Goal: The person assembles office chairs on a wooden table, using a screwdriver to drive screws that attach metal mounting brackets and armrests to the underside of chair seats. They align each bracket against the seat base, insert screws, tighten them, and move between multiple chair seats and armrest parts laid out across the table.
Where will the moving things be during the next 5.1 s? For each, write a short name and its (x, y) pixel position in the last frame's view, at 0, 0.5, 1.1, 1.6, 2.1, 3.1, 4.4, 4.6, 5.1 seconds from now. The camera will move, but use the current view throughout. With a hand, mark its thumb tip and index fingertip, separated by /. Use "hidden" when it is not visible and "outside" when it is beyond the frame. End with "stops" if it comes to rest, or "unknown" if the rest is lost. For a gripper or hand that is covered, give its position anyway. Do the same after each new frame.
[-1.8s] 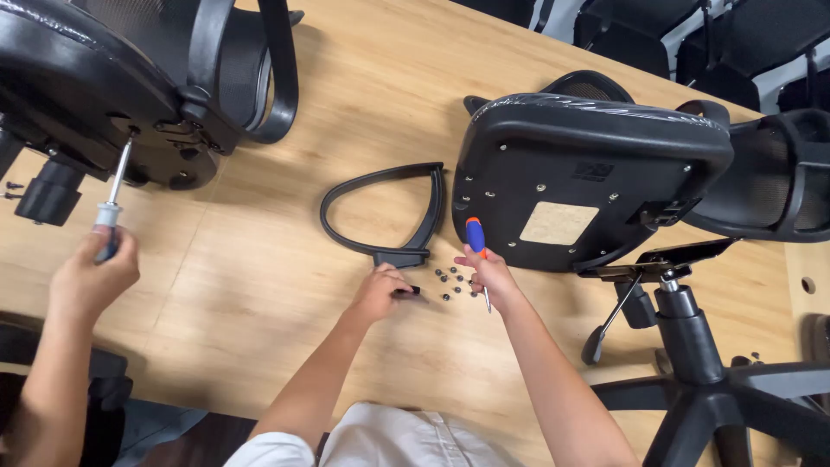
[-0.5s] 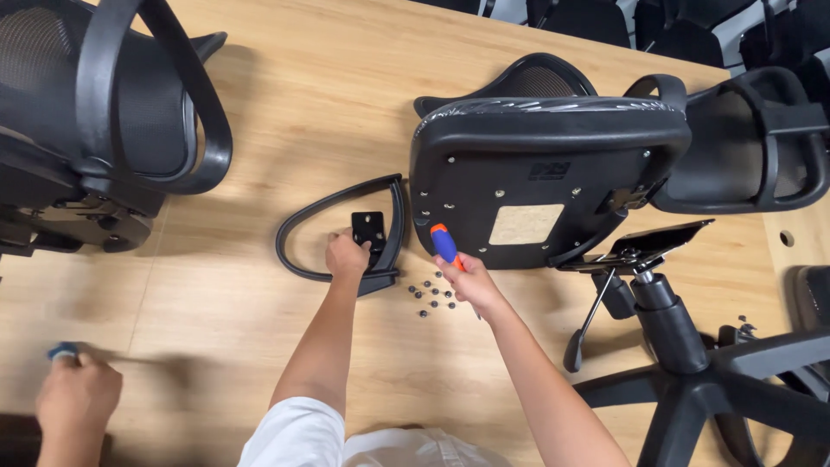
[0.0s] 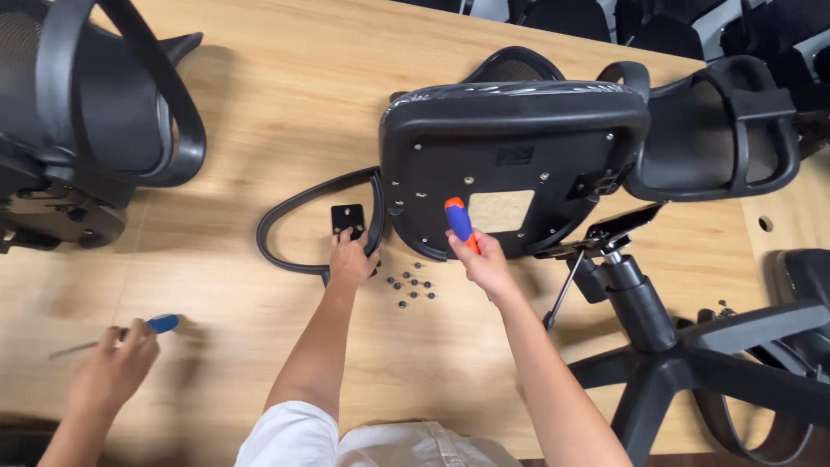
blue and orange screwdriver: (464, 232) (508, 219) (662, 224) (631, 213) (670, 91) (694, 104) (723, 75) (686, 96) (637, 146)
black chair seat with armrest: (508, 173) (508, 173) (511, 156) (535, 150) (542, 147) (534, 147) (548, 136) (523, 156) (484, 209)
left hand: (378, 253)/(367, 231) (403, 231)/(372, 190) (426, 176)/(391, 148) (428, 131)/(397, 86) (462, 135)/(471, 78) (478, 134)/(488, 77) (414, 128)/(429, 71) (379, 151)/(393, 98) (347, 170)/(363, 112)
right hand: (450, 236)/(446, 234) (494, 217)/(496, 229) (644, 216)/(653, 224) (617, 210)/(631, 208) (654, 80)/(653, 98) (674, 98)/(666, 105) (695, 60)/(686, 79) (659, 83)/(650, 100) (614, 134)/(604, 142)

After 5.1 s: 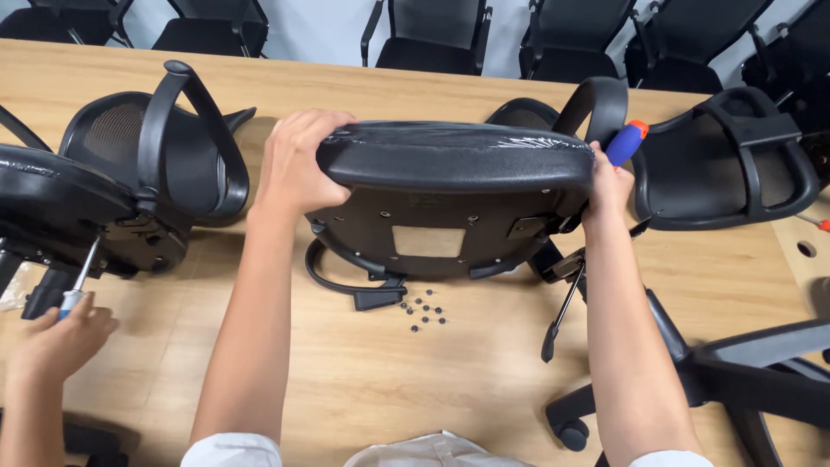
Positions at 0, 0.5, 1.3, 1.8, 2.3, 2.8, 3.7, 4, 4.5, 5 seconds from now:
blue and orange screwdriver: (619, 150) (593, 159) (561, 197) (561, 208) (558, 216) (562, 234) (520, 308) (518, 304) (519, 291) (500, 224)
black chair seat with armrest: (447, 197) (425, 213) (408, 285) (412, 291) (410, 290) (401, 281) (404, 276) (405, 278) (400, 285) (385, 291)
left hand: (341, 176)/(349, 127) (344, 175)/(342, 117) (325, 255)/(314, 198) (329, 271)/(322, 216) (331, 264)/(324, 213) (361, 241)/(336, 199) (361, 227)/(335, 207) (359, 231)/(335, 217) (369, 229)/(346, 207) (440, 272)/(443, 246)
right hand: (595, 142)/(589, 150) (572, 160)/(567, 166) (537, 202)/(540, 209) (545, 216)/(544, 223) (539, 213)/(537, 226) (541, 223)/(534, 230) (505, 303)/(514, 310) (506, 301)/(515, 307) (505, 281)/(513, 283) (479, 226)/(487, 218)

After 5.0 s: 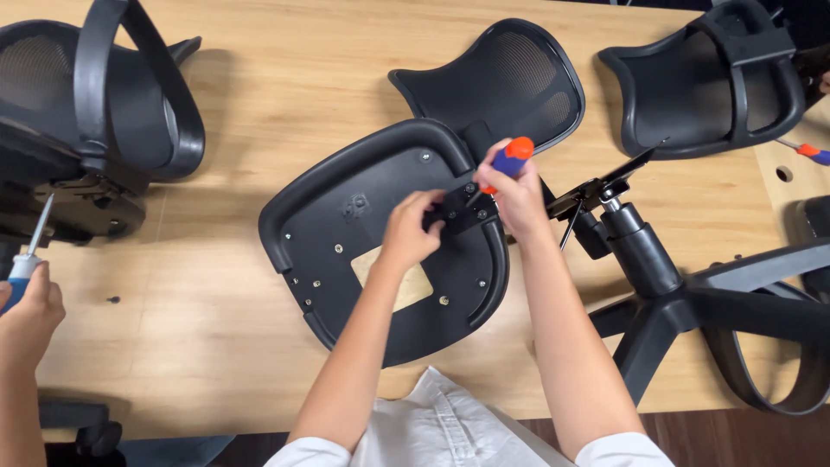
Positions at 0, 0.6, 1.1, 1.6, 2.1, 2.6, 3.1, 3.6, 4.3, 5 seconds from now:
blue and orange screwdriver: (504, 166) (466, 185) (454, 197) (447, 200) (463, 204) (459, 192) (462, 195) (467, 188) (462, 196) (468, 188)
left hand: (438, 221)/(441, 193) (452, 220)/(453, 208) (449, 219)/(450, 215) (449, 218)/(448, 214) (454, 218)/(453, 210) (460, 215)/(455, 207) (458, 215)/(460, 210) (472, 209)/(470, 178) (474, 208)/(472, 165) (475, 204)/(472, 159)
right hand: (483, 168)/(491, 160) (441, 192)/(451, 198) (435, 209)/(437, 209) (414, 194)/(442, 210) (465, 175)/(458, 195) (439, 187)/(466, 172) (447, 209)/(452, 177) (458, 203)/(464, 171) (465, 209)/(463, 178) (473, 201)/(472, 171)

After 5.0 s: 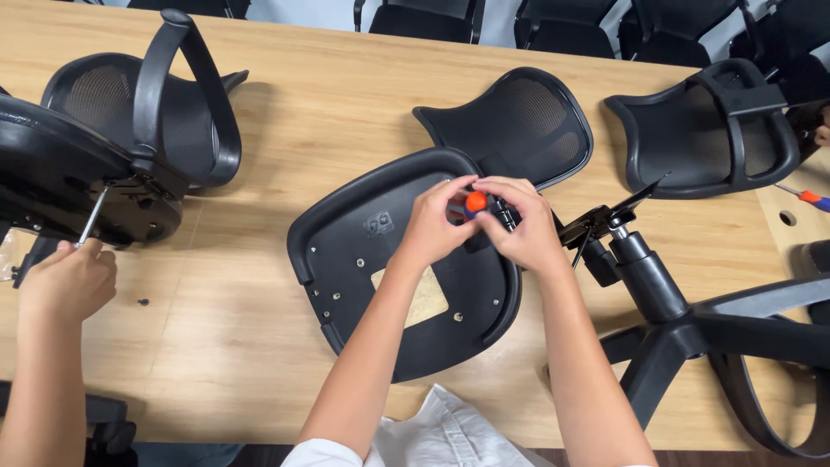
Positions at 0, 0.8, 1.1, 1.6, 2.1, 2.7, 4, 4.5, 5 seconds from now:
blue and orange screwdriver: (475, 205) (479, 206) (477, 212) (479, 209) (480, 211) (483, 211) (502, 188) (501, 188) (496, 185)
left hand: (481, 220)/(479, 179) (482, 221)/(486, 177) (484, 226)/(487, 183) (484, 223)/(486, 185) (484, 226)/(482, 198) (467, 247)/(464, 233) (481, 217)/(484, 191) (500, 210)/(495, 188) (496, 208)/(487, 189)
right hand: (480, 217)/(479, 188) (486, 218)/(477, 188) (480, 220)/(478, 195) (485, 218)/(475, 196) (472, 229)/(475, 194) (489, 216)/(485, 187) (504, 193)/(506, 164) (501, 194)/(501, 166) (497, 195)/(495, 162)

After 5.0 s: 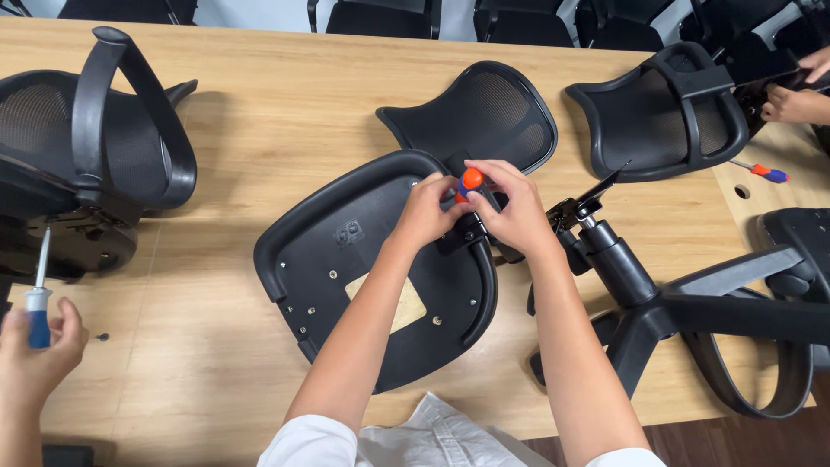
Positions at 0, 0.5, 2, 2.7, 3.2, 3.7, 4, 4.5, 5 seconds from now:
right hand: (470, 195)/(466, 162) (471, 192)/(478, 166) (470, 192)/(456, 170) (468, 192)/(462, 161) (469, 194)/(458, 158) (468, 191)/(468, 138) (460, 191)/(465, 163) (463, 191)/(458, 156) (473, 192)/(479, 165)

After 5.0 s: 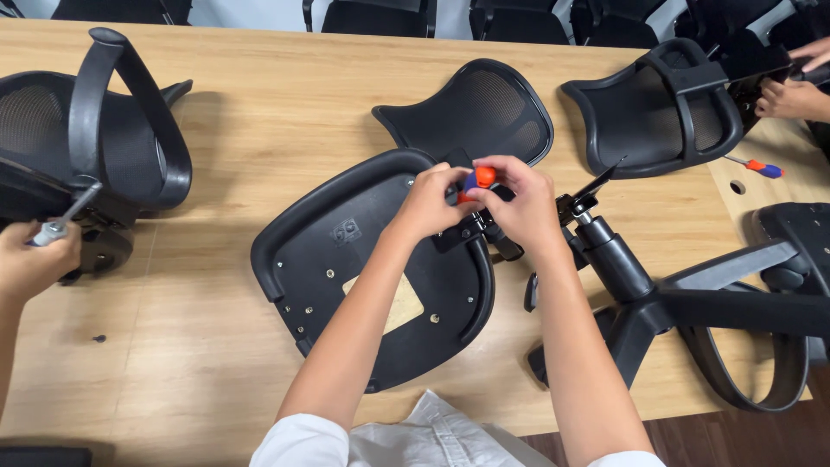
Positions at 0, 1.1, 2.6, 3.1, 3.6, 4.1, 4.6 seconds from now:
blue and orange screwdriver: (476, 183) (496, 184) (483, 205) (483, 203) (478, 205) (486, 204) (486, 207)
left hand: (479, 205)/(471, 176) (429, 194)/(435, 199) (486, 225)/(480, 205) (485, 225)/(480, 206) (481, 224)/(478, 206) (485, 221)/(473, 207) (445, 228)/(463, 188)
right hand: (471, 189)/(477, 162) (493, 190)/(499, 161) (480, 213)/(479, 188) (479, 212)/(479, 186) (472, 214)/(477, 187) (470, 216)/(483, 177) (472, 205)/(491, 186)

